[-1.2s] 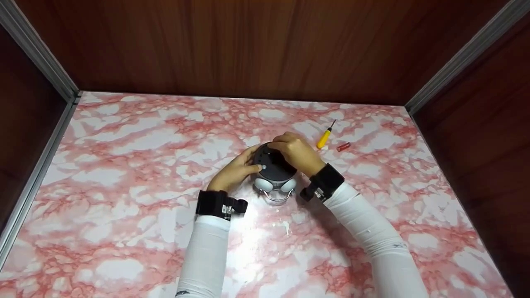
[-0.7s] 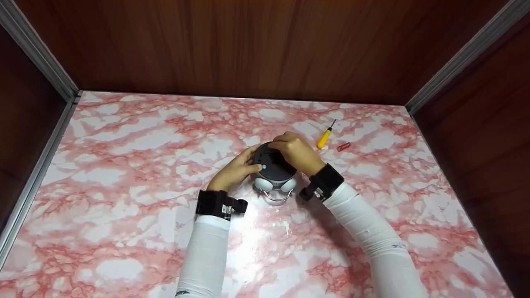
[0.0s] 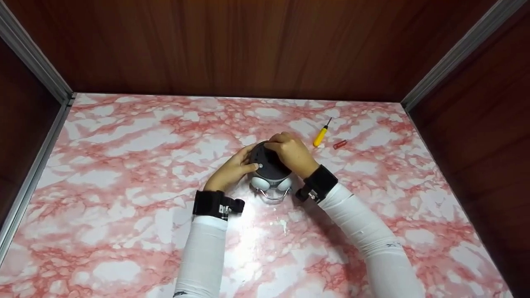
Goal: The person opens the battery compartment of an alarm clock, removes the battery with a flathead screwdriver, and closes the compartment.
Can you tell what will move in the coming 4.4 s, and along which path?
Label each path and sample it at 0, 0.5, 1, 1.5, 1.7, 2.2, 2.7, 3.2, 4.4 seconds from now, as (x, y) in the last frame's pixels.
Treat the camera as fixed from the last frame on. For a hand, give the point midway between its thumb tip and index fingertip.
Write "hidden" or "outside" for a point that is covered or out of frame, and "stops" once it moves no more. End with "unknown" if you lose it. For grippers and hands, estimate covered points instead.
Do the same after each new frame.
right hand: (272, 143) (272, 145) (271, 149) (270, 151) (270, 153) (274, 156) (284, 156) (293, 163) (299, 161)

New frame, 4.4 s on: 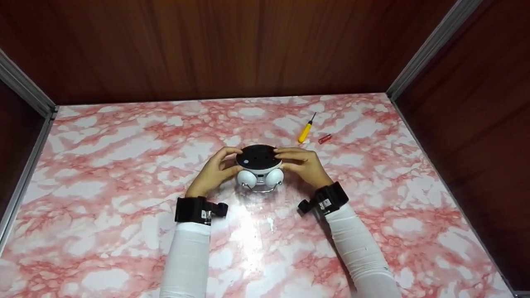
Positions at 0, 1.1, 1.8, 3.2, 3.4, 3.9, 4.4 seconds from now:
right hand: (282, 159) (285, 148) (280, 152) (273, 154) stops

